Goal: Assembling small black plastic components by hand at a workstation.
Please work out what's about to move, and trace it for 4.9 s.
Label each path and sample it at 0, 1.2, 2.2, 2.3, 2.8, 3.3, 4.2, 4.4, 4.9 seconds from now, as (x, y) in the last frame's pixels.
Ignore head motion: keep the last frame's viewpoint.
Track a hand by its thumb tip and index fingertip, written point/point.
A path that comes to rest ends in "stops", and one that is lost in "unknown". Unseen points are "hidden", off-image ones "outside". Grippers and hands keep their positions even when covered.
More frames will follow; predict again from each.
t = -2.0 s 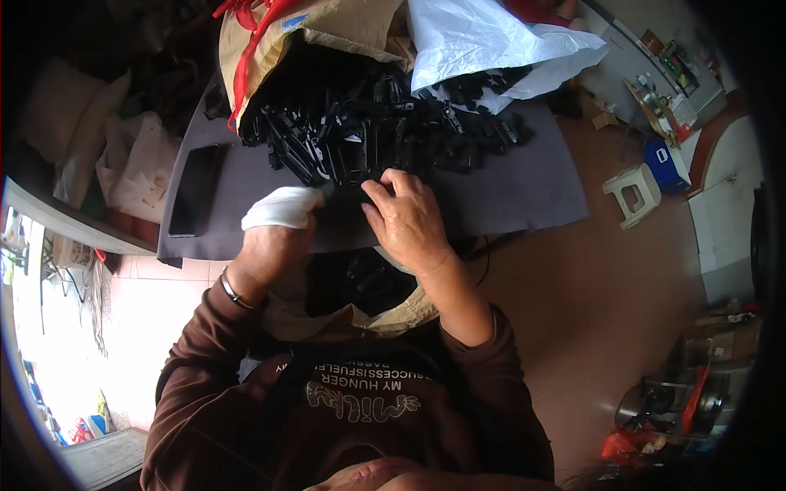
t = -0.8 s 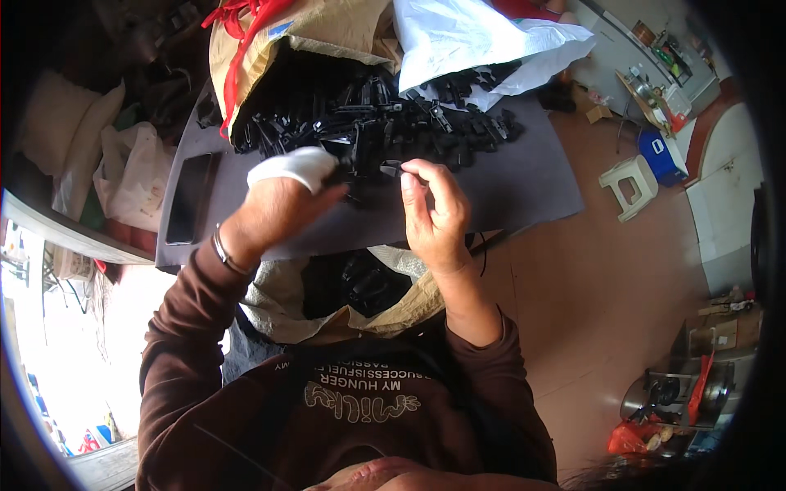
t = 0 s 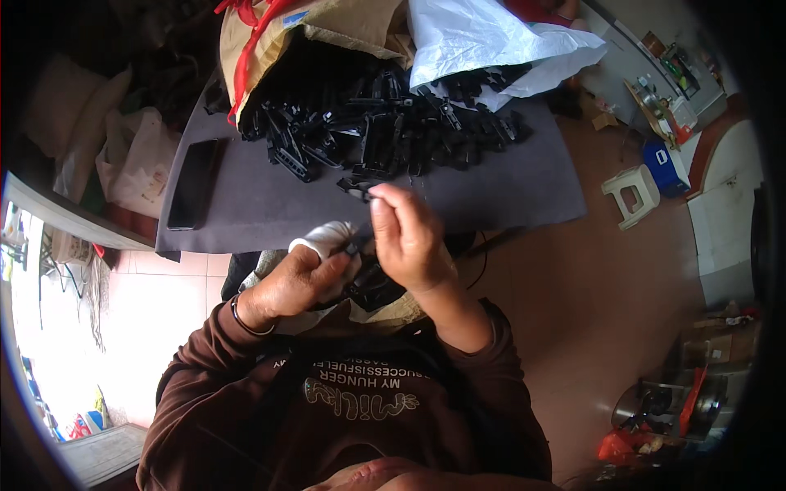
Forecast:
long black plastic clip body: (357, 242) (352, 263) hidden hidden hidden hidden hidden hidden hidden
long black plastic clip body: (292, 163) (292, 163) (296, 188) (314, 201) (330, 225) (351, 254) (353, 260) (354, 256) (346, 242)
small black plastic lever: (352, 188) (352, 188) (339, 213) (332, 220) (340, 227) hidden hidden hidden hidden
left hand: (344, 257)/(361, 244) (363, 285)/(365, 253) (285, 204)/(286, 183) (304, 223)/(306, 203) (337, 246)/(336, 212) (361, 276)/(355, 246) (362, 276)/(362, 243) (364, 270)/(364, 242) (355, 257)/(355, 231)
right hand: (378, 197)/(376, 187) (353, 227)/(361, 241) (357, 207)/(356, 206) (351, 214)/(352, 212) (351, 224)/(351, 221) (353, 222)/(364, 239) (351, 224)/(365, 240) (351, 221)/(364, 241) (360, 211)/(364, 226)

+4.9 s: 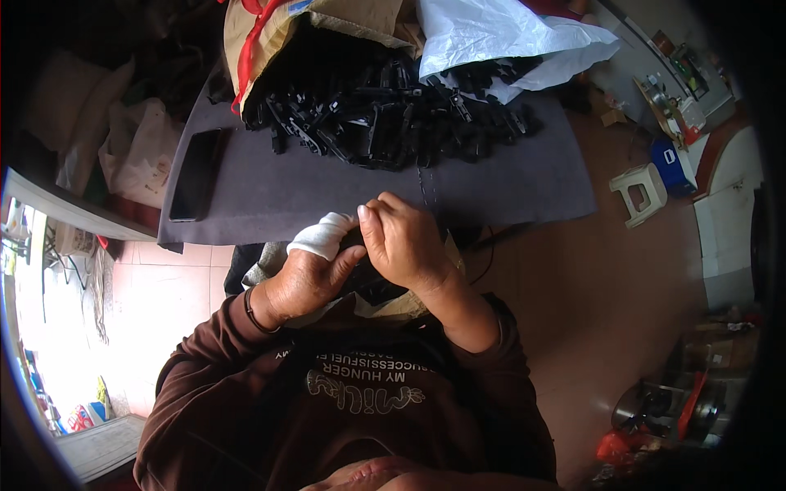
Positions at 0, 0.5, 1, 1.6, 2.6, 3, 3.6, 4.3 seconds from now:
long black plastic clip body: hidden hidden hidden hidden (363, 228) (363, 239) (355, 212) (370, 244)
small black plastic lever: hidden hidden hidden hidden (365, 177) (360, 189) (359, 224) hidden
left hand: (362, 249)/(363, 224) (355, 239)/(350, 214) (367, 240)/(360, 213) (362, 168)/(357, 140) (362, 236)/(355, 220) (362, 243)/(371, 256) (337, 232)/(345, 211) (376, 258)/(371, 236)
right hand: (368, 203)/(372, 218) (366, 197)/(369, 209) (373, 203)/(371, 203) (373, 217)/(385, 207) (376, 189)/(380, 182) (371, 207)/(381, 196) (371, 212)/(377, 214) (388, 208)/(394, 225)

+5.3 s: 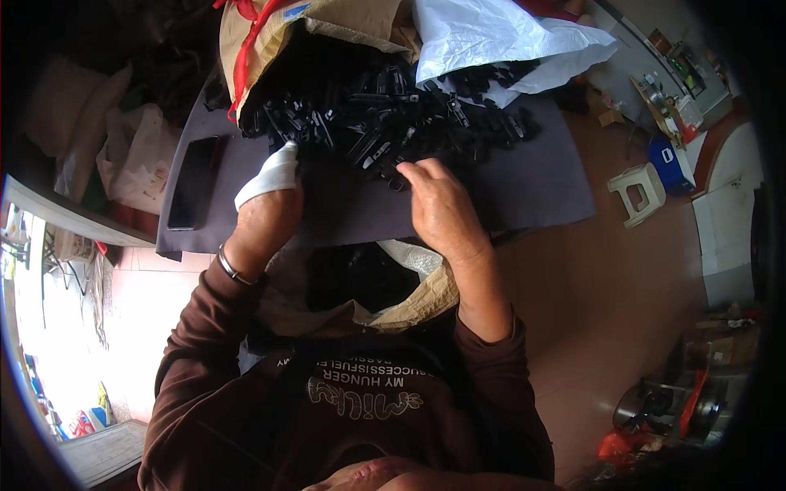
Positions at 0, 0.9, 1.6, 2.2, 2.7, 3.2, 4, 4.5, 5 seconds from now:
long black plastic clip body: hidden (343, 205) (362, 247) (357, 243) hidden hidden hidden hidden hidden
small black plastic lever: (399, 179) (354, 227) hidden hidden hidden hidden hidden hidden hidden
long black plastic clip body: hidden (316, 152) (316, 152) (316, 152) (306, 157) (298, 177) (355, 236) (358, 233) hidden
left hand: (297, 174)/(297, 146) (324, 219)/(329, 194) (370, 264)/(369, 235) (329, 212)/(314, 184) (299, 184)/(301, 174) (286, 191)/(286, 184) (356, 254)/(344, 250) (339, 241)/(334, 237) (300, 155)/(296, 143)
right hand: (412, 186)/(402, 166) (362, 232)/(360, 217) (372, 210)/(378, 225) (356, 259)/(370, 241) (395, 189)/(396, 171) (387, 203)/(393, 196) (364, 206)/(370, 206) (352, 245)/(359, 230) (377, 190)/(394, 158)

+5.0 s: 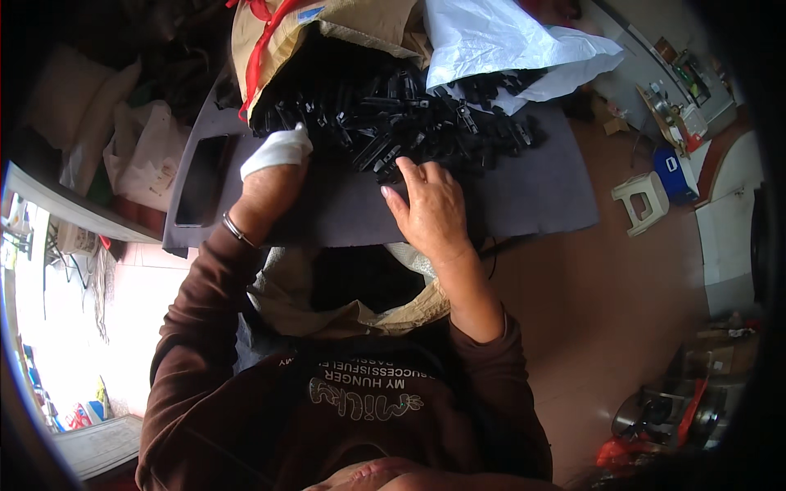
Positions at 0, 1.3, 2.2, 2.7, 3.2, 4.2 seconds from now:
long black plastic clip body: hidden (327, 185) (342, 201) (347, 220) (350, 224) (376, 219)
small black plastic lever: hidden (379, 175) (346, 219) (366, 219) hidden hidden
left hand: (309, 156)/(305, 144) (310, 204)/(313, 190) (331, 230)/(331, 204) (346, 234)/(345, 222) (348, 239)/(341, 233) (296, 170)/(292, 160)
right hand: (384, 192)/(401, 161) (386, 183)/(397, 165) (359, 217)/(358, 214) (362, 223)/(362, 201) (362, 224)/(363, 206) (373, 235)/(397, 225)

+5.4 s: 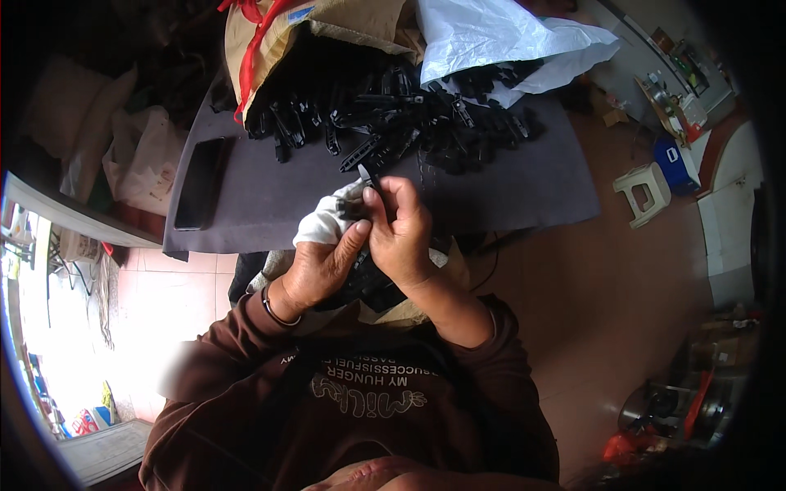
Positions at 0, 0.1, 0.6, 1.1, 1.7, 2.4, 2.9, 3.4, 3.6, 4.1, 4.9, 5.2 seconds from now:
long black plastic clip body: (350, 209) (332, 196) (352, 203) (362, 220) (358, 219) hidden hidden hidden hidden hidden hidden hidden
small black plastic lever: (370, 179) (360, 186) (352, 216) hidden hidden hidden hidden hidden hidden hidden hidden hidden
long black plastic clip body: (360, 155) (360, 155) (360, 155) (360, 155) (360, 155) (311, 178) (282, 194) (331, 218) (334, 209) (338, 208) (342, 207) (354, 209)
small black plastic lever: hidden hidden hidden hidden hidden hidden hidden (358, 214) (365, 201) (365, 182) (370, 223) (359, 227)
left hand: (364, 225)/(364, 195) (340, 211)/(349, 199) (340, 224)/(349, 198) (359, 240)/(352, 214) (362, 248)/(357, 235) (374, 154)/(374, 140) (284, 202)/(285, 185) (335, 225)/(327, 198) (321, 206)/(328, 195) (313, 216)/(320, 205) (338, 227)/(350, 208) (341, 237)/(341, 199)
right hand: (364, 190)/(373, 183) (364, 190)/(371, 179) (364, 209)/(369, 208) (370, 199)/(377, 191) (362, 223)/(367, 213) (427, 169)/(432, 154) (399, 190)/(394, 161) (359, 224)/(351, 201) (376, 216)/(369, 192) (393, 192)/(388, 174) (374, 204)/(382, 205) (365, 202)/(369, 208)

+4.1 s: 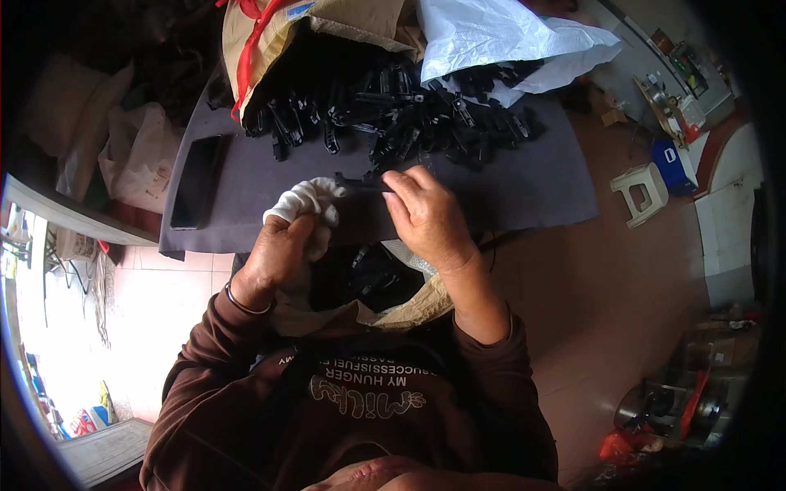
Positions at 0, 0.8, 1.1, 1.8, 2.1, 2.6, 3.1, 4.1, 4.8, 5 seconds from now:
long black plastic clip body: (338, 209) (342, 208) (354, 209) (366, 245) (351, 228) hidden hidden hidden hidden hidden
small black plastic lever: (365, 183) (370, 225) (359, 228) hidden hidden hidden hidden hidden hidden hidden
long black plastic clip body: hidden hidden hidden hidden hidden hidden (335, 178) (363, 229) hidden hidden
long black plastic clip body: hidden hidden hidden hidden hidden hidden hidden hidden (371, 99) (353, 144)
left hand: (312, 216)/(319, 205) (338, 228)/(349, 208) (340, 237)/(340, 198) (372, 263)/(369, 243) (356, 247)/(351, 228) (350, 151)/(330, 111) (317, 195)/(322, 183) (366, 243)/(358, 227) (344, 132)/(350, 116) (337, 159)/(336, 141)
right hand: (392, 193)/(388, 174) (374, 205)/(382, 207) (365, 203)/(369, 209) (371, 207)/(379, 222) (358, 219)/(367, 215) (391, 185)/(386, 171) (373, 207)/(375, 192) (365, 202)/(375, 208) (402, 172)/(408, 150) (400, 178)/(412, 168)

